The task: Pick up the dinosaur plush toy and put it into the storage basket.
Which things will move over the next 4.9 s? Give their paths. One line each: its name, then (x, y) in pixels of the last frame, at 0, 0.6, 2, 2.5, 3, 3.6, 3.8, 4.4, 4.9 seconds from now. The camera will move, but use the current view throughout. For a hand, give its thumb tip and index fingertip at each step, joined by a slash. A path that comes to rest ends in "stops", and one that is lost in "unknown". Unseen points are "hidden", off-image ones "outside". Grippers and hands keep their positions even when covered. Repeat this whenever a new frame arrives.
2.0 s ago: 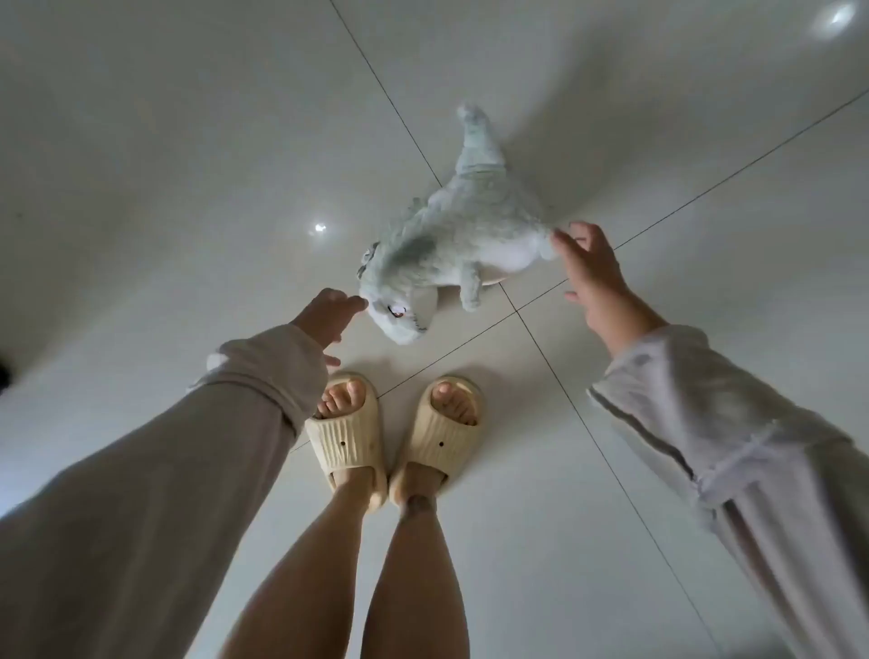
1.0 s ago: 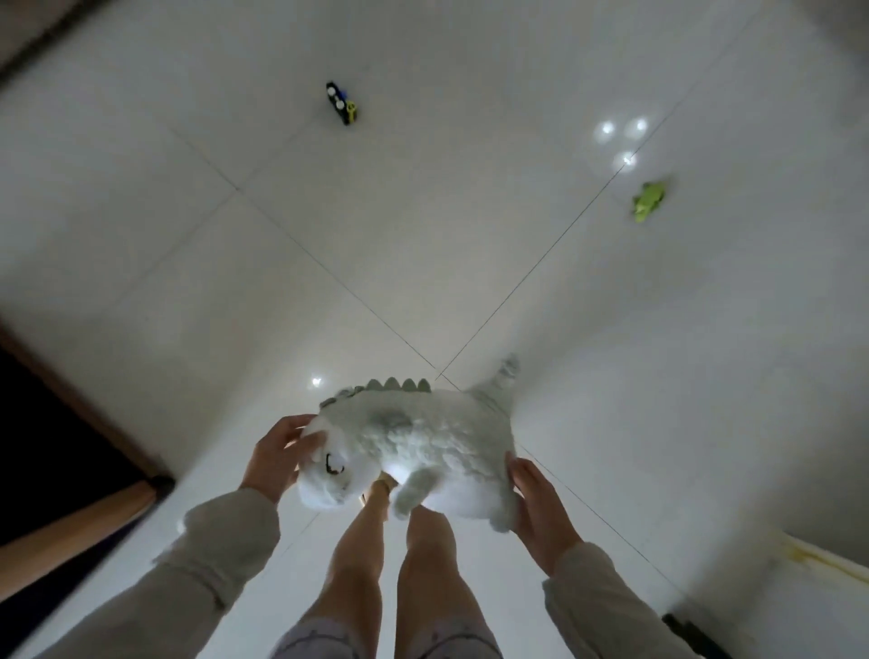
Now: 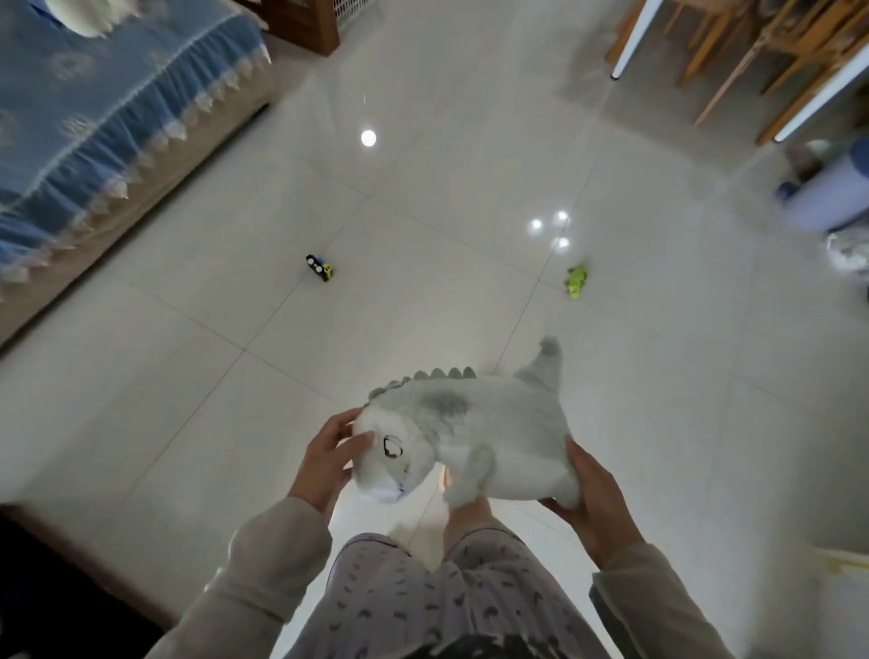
pale green dinosaur plush: (466, 435) (465, 266) outside outside outside outside outside outside outside
left hand: (372, 435)/(372, 414) (394, 283)/(391, 266) (432, 7)/(425, 1) outside outside outside outside outside outside
right hand: (561, 442)/(541, 446) (538, 252)/(532, 270) outside outside outside outside outside outside outside

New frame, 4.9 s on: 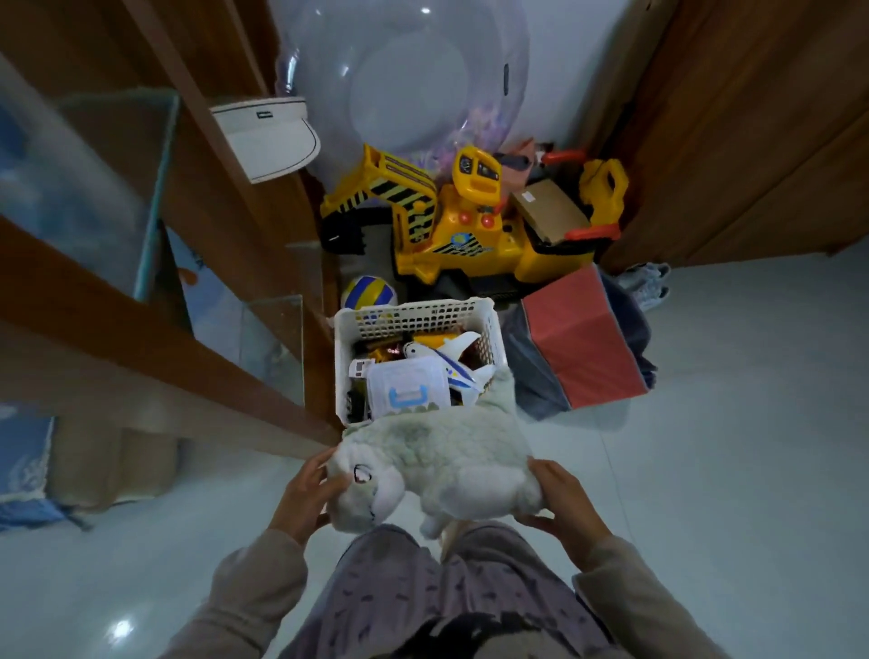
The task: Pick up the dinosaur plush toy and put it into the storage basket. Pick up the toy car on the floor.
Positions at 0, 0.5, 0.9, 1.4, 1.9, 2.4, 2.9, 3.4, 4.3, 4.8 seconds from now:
pale green dinosaur plush: (437, 462) (442, 396) (421, 369) (404, 380) (400, 380) (391, 388) (391, 388) (391, 388) (391, 388) hidden
left hand: (349, 475)/(347, 449) (374, 425)/(363, 412) (362, 387)/(358, 374) (362, 397)/(358, 384) (364, 404)/(369, 393) (370, 442)/(376, 442) (329, 502)/(338, 503) (316, 510)/(326, 501) outside outside
right hand: (522, 473)/(516, 471) (512, 376)/(506, 390) (471, 368)/(473, 378) (446, 393)/(447, 394) (445, 406)/(448, 406) (486, 421)/(483, 424) (528, 472)/(522, 471) (535, 466)/(530, 468) (389, 468)/(389, 472) (329, 560)/(335, 566)

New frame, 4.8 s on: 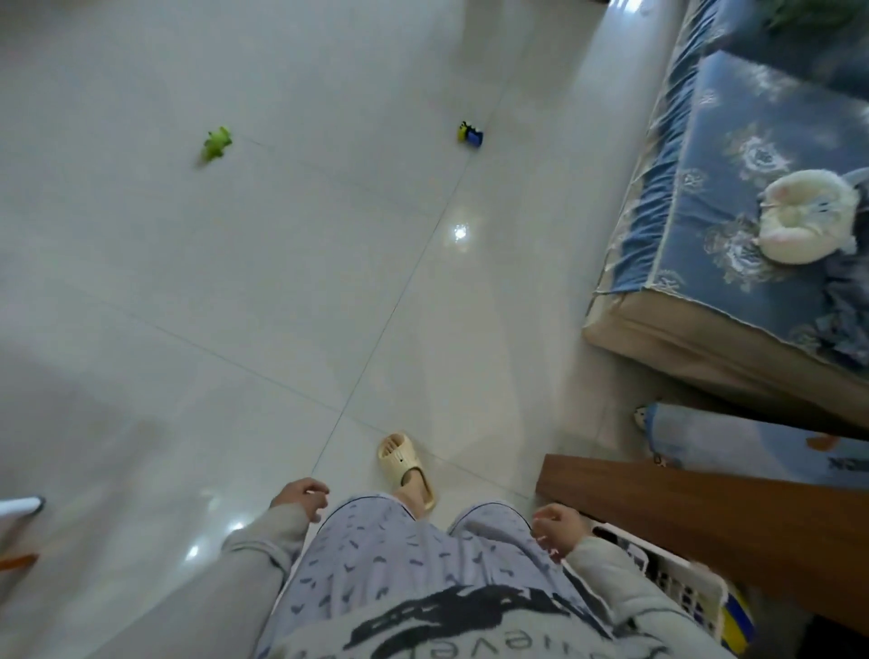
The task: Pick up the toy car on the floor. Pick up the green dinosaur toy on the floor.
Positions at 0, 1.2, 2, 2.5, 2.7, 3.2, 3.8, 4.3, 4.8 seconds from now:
yellow and blue toy truck: (470, 135) (470, 135) (470, 135) (470, 135) (470, 135) (470, 135) (468, 112) outside outside
left hand: (319, 505)/(326, 500) (392, 213)/(397, 211) (405, 16)/(408, 25) (414, 7)/(418, 11) (430, 13)/(433, 25) (434, 74)/(437, 74) (417, 120)/(420, 124) (431, 7)/(434, 19) (418, 14)/(422, 16)
right hand: (542, 531)/(534, 531) (549, 171)/(544, 171) (540, 80)/(535, 82) (545, 3)/outside (529, 11)/(524, 4) (470, 98)/(480, 101) (468, 114)/(469, 113) outside/(511, 0) outside

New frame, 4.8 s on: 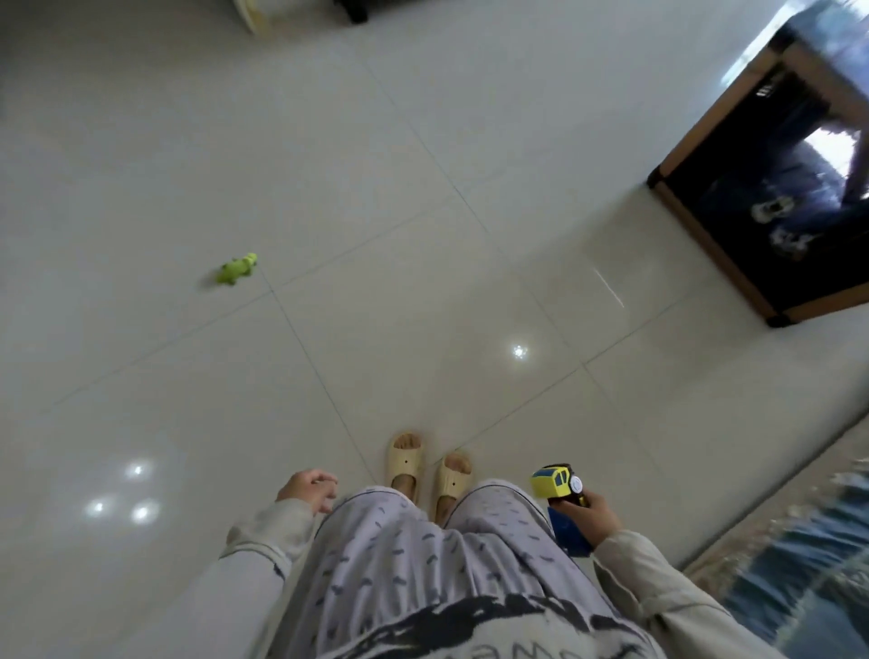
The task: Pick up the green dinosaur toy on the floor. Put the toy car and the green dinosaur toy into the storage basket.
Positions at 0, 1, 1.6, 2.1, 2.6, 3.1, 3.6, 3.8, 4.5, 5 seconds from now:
yellow and blue toy truck: (562, 504) (434, 359) (351, 259) (268, 136) (277, 150) (271, 196) (304, 248) (304, 242) (216, 152) (260, 141)
small bright green dinosaur toy: (236, 269) (236, 269) (236, 269) (236, 269) (236, 269) (236, 269) (237, 268) (248, 267) (108, 198) (53, 217)
left hand: (327, 490)/(336, 488) (255, 474)/(265, 477) (167, 324)/(177, 324) (144, 273)/(154, 272) (140, 190)/(154, 201) (199, 226)/(202, 233) (243, 271)/(239, 265) (249, 272)/(245, 272) (122, 192)/(112, 203) (57, 196)/(71, 229)
right hand: (552, 507)/(555, 502) (430, 369)/(438, 370) (351, 274)/(356, 272) (266, 142)/(271, 142) (267, 150)/(283, 159) (267, 199)/(273, 201) (303, 250)/(302, 251) (304, 245)/(303, 245) (218, 160)/(216, 154) (258, 146)/(266, 153)

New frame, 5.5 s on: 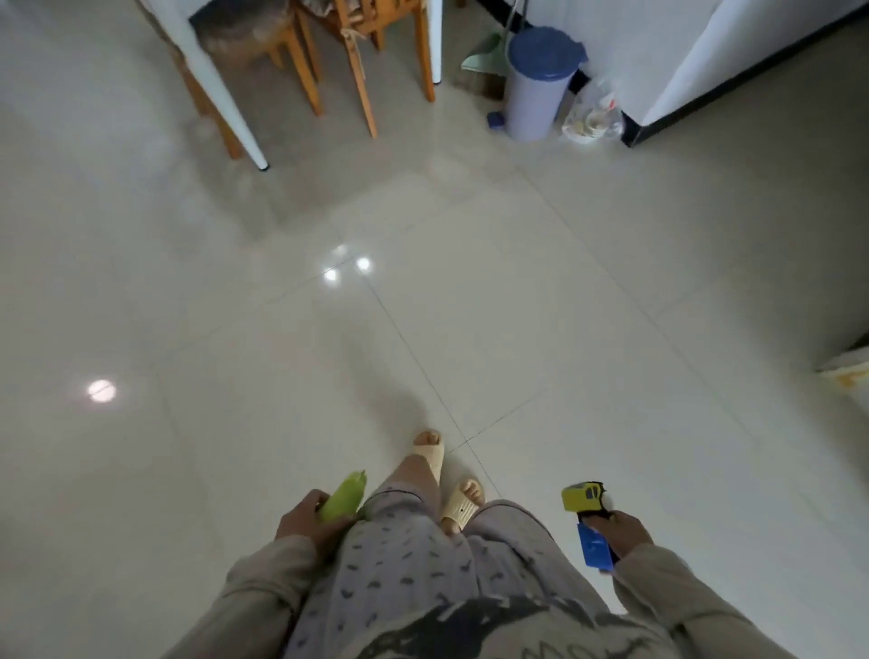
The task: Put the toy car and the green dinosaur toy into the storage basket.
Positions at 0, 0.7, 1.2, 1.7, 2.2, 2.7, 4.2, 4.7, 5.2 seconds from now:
yellow and blue toy truck: (591, 522) (460, 371) (367, 284) (197, 172) (126, 163) (54, 148) outside outside outside
small bright green dinosaur toy: (337, 508) (246, 491) (167, 390) (127, 356) (26, 313) outside outside outside outside
left hand: (366, 514)/(338, 515) (255, 472)/(252, 490) (169, 371)/(168, 391) (116, 329)/(144, 366) (9, 290)/(43, 320) outside outside outside outside
right hand: (583, 522)/(587, 531) (451, 371)/(462, 375) (361, 289)/(378, 292) (194, 178)/(199, 174) (123, 168)/(129, 168) (49, 152)/(71, 153) outside outside outside

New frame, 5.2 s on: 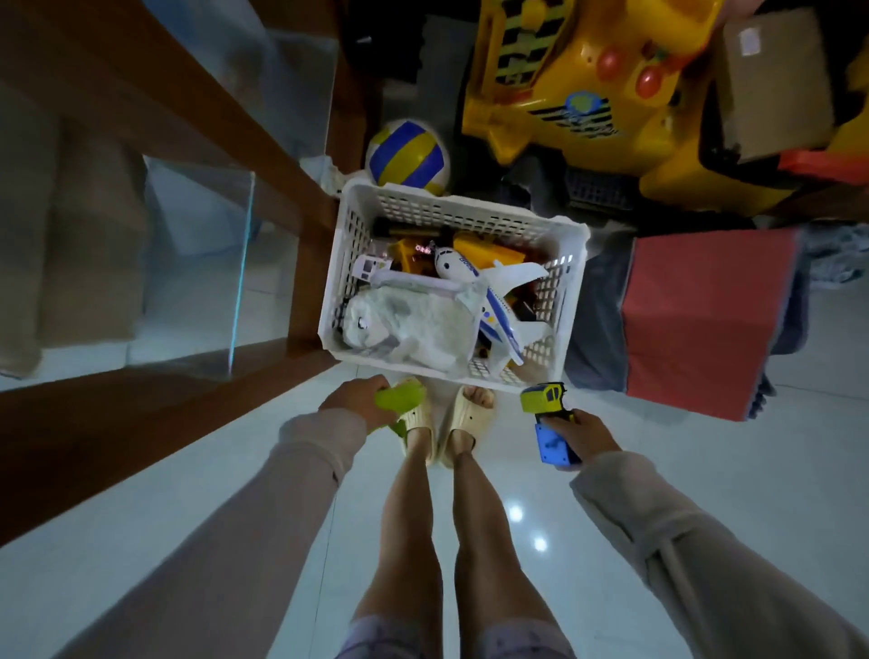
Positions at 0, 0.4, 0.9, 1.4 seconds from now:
yellow and blue toy truck: (550, 421) (498, 357) (485, 341) (484, 343)
small bright green dinosaur toy: (394, 404) (375, 344) (375, 342) (362, 339)
left hand: (403, 412)/(388, 403) (388, 357)/(383, 334) (364, 365)/(376, 358) (377, 341)/(373, 339)
right hand: (539, 419)/(551, 431) (492, 356)/(493, 359) (482, 341)/(483, 337) (476, 343)/(481, 350)

